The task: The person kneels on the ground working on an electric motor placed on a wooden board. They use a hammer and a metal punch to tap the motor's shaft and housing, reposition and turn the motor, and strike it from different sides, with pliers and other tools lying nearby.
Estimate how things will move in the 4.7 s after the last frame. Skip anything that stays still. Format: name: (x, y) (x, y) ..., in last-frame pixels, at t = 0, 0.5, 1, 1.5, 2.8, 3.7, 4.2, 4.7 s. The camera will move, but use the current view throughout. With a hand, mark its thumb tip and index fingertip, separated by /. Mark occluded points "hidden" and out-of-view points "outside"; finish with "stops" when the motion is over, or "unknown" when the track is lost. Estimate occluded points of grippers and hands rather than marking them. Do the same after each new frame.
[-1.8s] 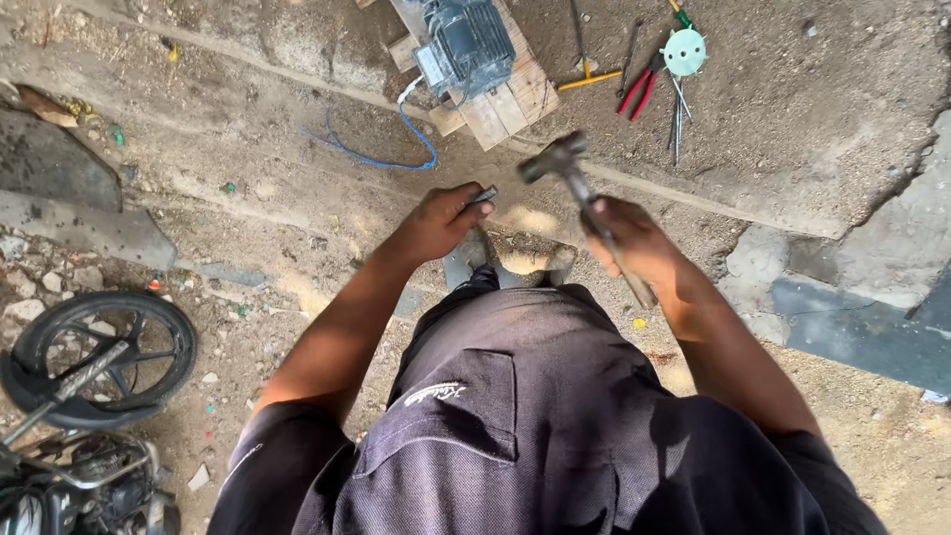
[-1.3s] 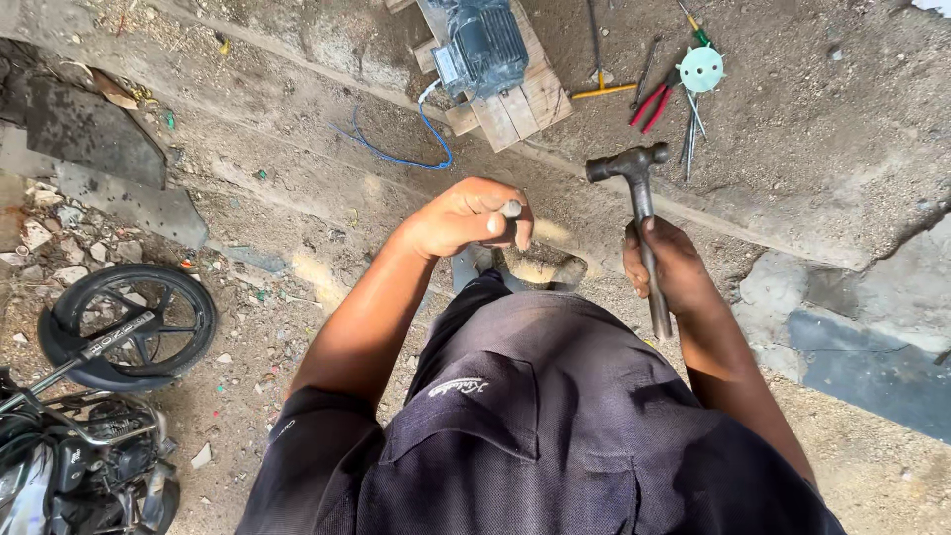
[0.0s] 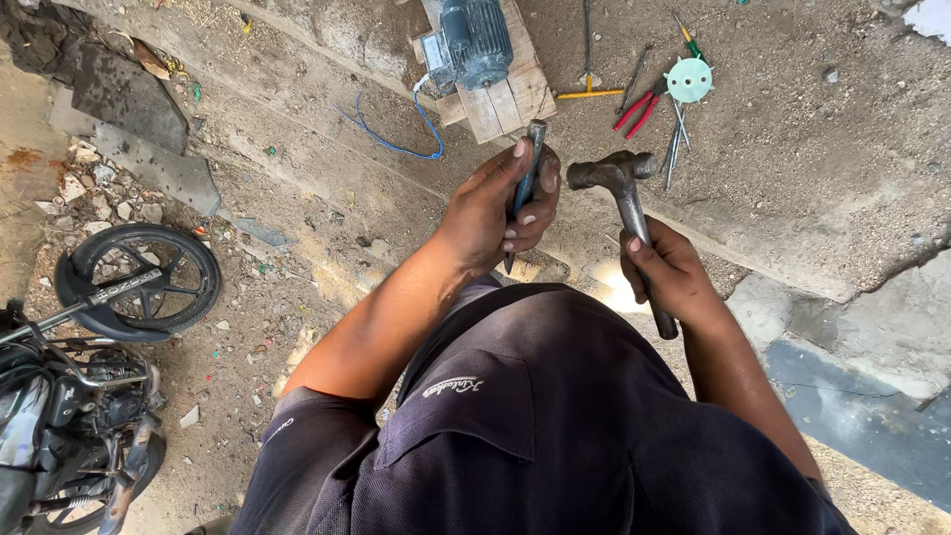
ball-peen hammer: (632, 213) (619, 223) (616, 217) (631, 212) (597, 213) (524, 151) (499, 108) (488, 83)
metal punch: (525, 190) (519, 172) (531, 172) (555, 166) (537, 211) (454, 143) (412, 109) (395, 95)
left hand: (516, 138)/(547, 187) (516, 121)/(514, 181) (532, 123)/(534, 180) (568, 130)/(569, 163) (540, 206)/(555, 197) (461, 151)/(447, 151) (420, 112)/(407, 112) (401, 99)/(389, 102)
right hand: (632, 237)/(626, 253) (618, 244)/(620, 259) (613, 241)/(619, 255) (618, 239)/(624, 246) (591, 241)/(597, 244) (529, 170)/(532, 193) (493, 132)/(492, 155) (488, 108)/(490, 131)

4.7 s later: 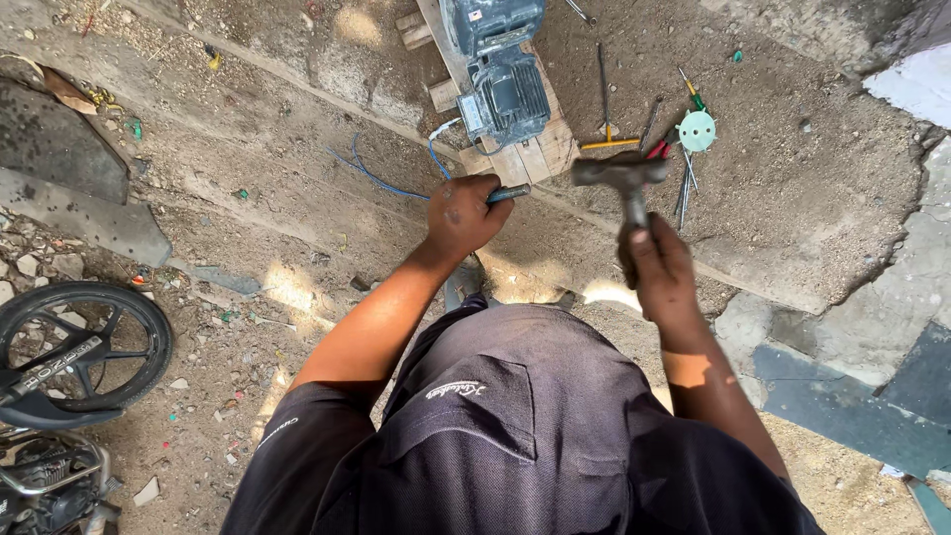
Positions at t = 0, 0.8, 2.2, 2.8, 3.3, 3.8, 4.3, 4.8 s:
ball-peen hammer: (632, 202) (577, 221) (575, 238) (617, 233) (648, 247) (673, 271) (825, 284) (758, 289)
metal punch: (501, 195) (498, 197) (499, 215) (489, 217) (483, 222) (553, 239) (601, 259) (594, 274)
left hand: (509, 199)/(493, 201) (512, 201)/(498, 200) (508, 218)/(496, 214) (499, 220)/(484, 219) (493, 218)/(479, 222) (567, 242)/(551, 239) (613, 262)/(599, 258) (605, 278)/(589, 279)
right hand: (640, 231)/(628, 244) (587, 247)/(588, 260) (584, 269)/(581, 271) (620, 262)/(612, 268) (637, 274)/(627, 284) (664, 295)/(664, 298) (820, 323)/(784, 317) (764, 321)/(740, 328)

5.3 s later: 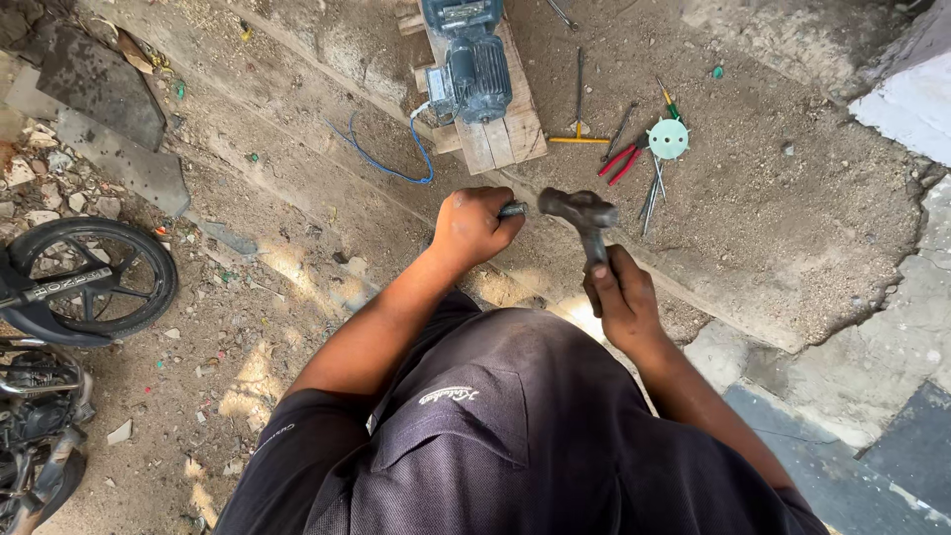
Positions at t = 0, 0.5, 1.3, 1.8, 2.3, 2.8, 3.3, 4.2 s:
ball-peen hammer: (590, 236) (668, 248) (594, 237) (686, 255) (587, 243) (512, 234) (520, 221) (544, 189)
metal punch: (507, 210) (511, 210) (521, 212) (513, 209) (436, 220) (439, 230) (449, 224) (507, 73)
left hand: (521, 218)/(506, 215) (517, 215)/(505, 206) (530, 218)/(519, 211) (527, 216)/(514, 209) (452, 220)/(443, 219) (447, 219)/(452, 218) (460, 217)/(461, 227) (521, 72)/(511, 63)
right hand: (594, 265)/(586, 277) (648, 283)/(629, 273) (605, 266)/(600, 281) (670, 275)/(642, 281) (587, 256)/(586, 274) (511, 249)/(522, 268) (506, 221)/(512, 234) (530, 190)/(536, 203)

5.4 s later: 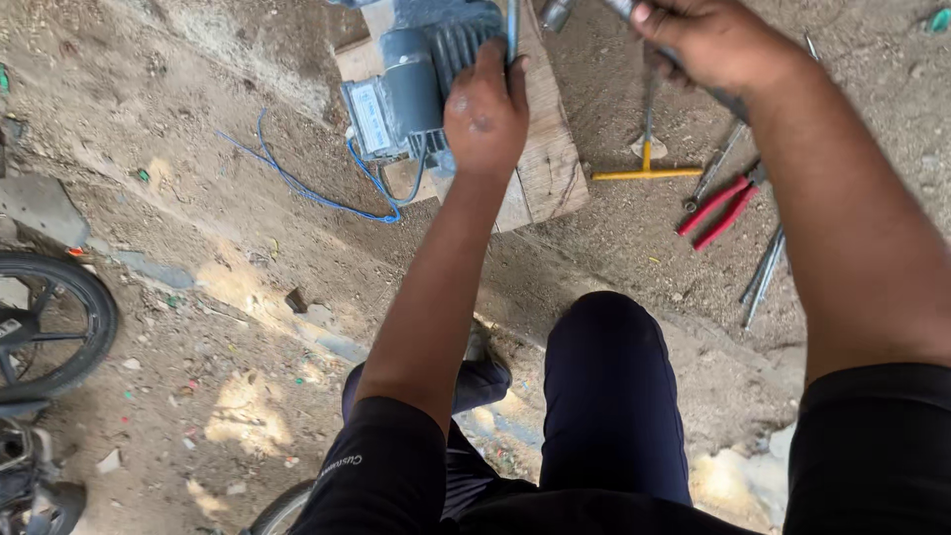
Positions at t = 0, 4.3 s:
ball-peen hammer: (627, 12) outside
right hand: (637, 14)/(640, 43) outside

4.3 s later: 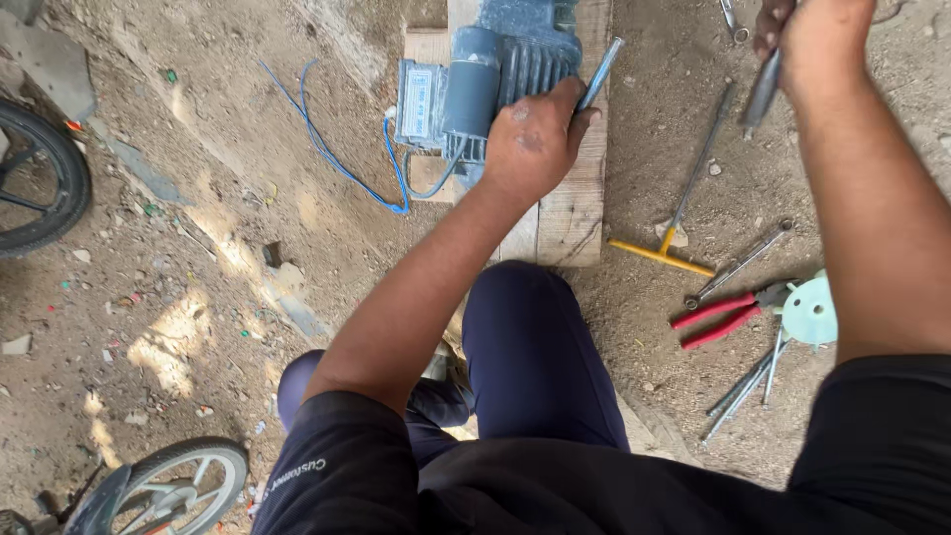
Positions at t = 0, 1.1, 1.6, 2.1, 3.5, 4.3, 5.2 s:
ball-peen hammer: (773, 67) (713, 11) (722, 20) (704, 27) (681, 225) (645, 145) (627, 155)
metal punch: (597, 80) (599, 85) (601, 85) (595, 80) (640, 177) stops
left hand: (593, 111)/(575, 101) (594, 116)/(575, 108) (593, 114)/(577, 101) (595, 112)/(577, 96) (506, 242)/(437, 194) (523, 208)/(458, 159) (518, 204)/(456, 155)
right hand: outside/(754, 10) outside/(731, 33) (750, 2)/(742, 38) (741, 6)/(732, 28) (682, 244)/(680, 240) (635, 162)/(647, 167) (634, 156)/(643, 161)

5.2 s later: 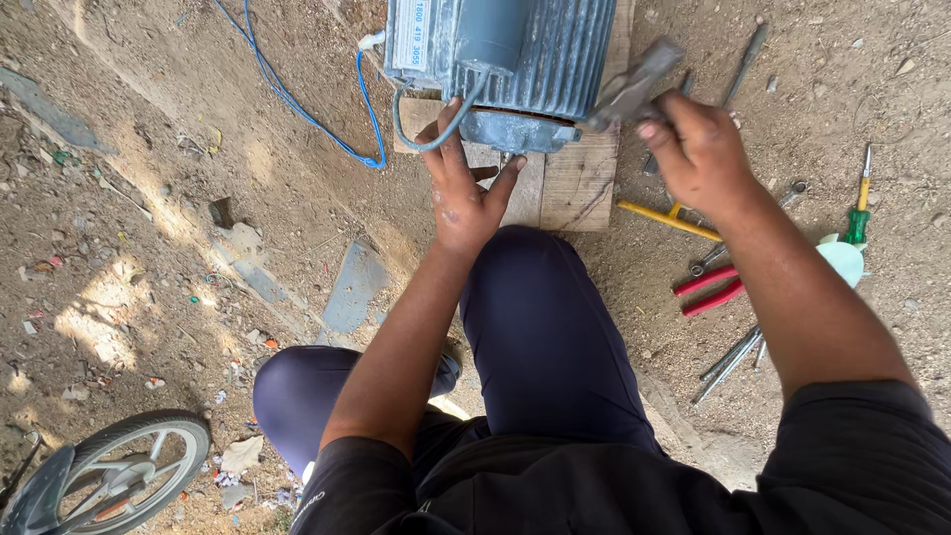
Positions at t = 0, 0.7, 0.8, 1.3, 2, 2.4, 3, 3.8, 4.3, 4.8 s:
ball-peen hammer: (646, 104) (696, 56) (633, 109) (688, 67) (703, 92) (677, 75) (710, 52) (709, 66) (687, 107) (682, 190)
blue motor end cover: (516, 132) (490, 131) (488, 132) (482, 130) (490, 132) (478, 134) (475, 132) (474, 138) (510, 166) (518, 181)
left hand: (520, 159)/(453, 98) (525, 158)/(452, 99) (527, 159)/(455, 99) (530, 161)/(457, 102) (526, 162)/(454, 102) (527, 162)/(455, 98) (530, 164)/(457, 101) (532, 164)/(460, 102) (525, 181)/(503, 140) (502, 203)/(501, 173)
right hand: (657, 106)/(663, 112) (668, 98)/(674, 99) (653, 106)/(665, 106) (658, 101)/(672, 103) (712, 125)/(700, 131) (695, 72)/(702, 104) (705, 87)/(695, 101) (702, 85)/(688, 107) (703, 108)/(675, 129) (696, 194)/(670, 206)

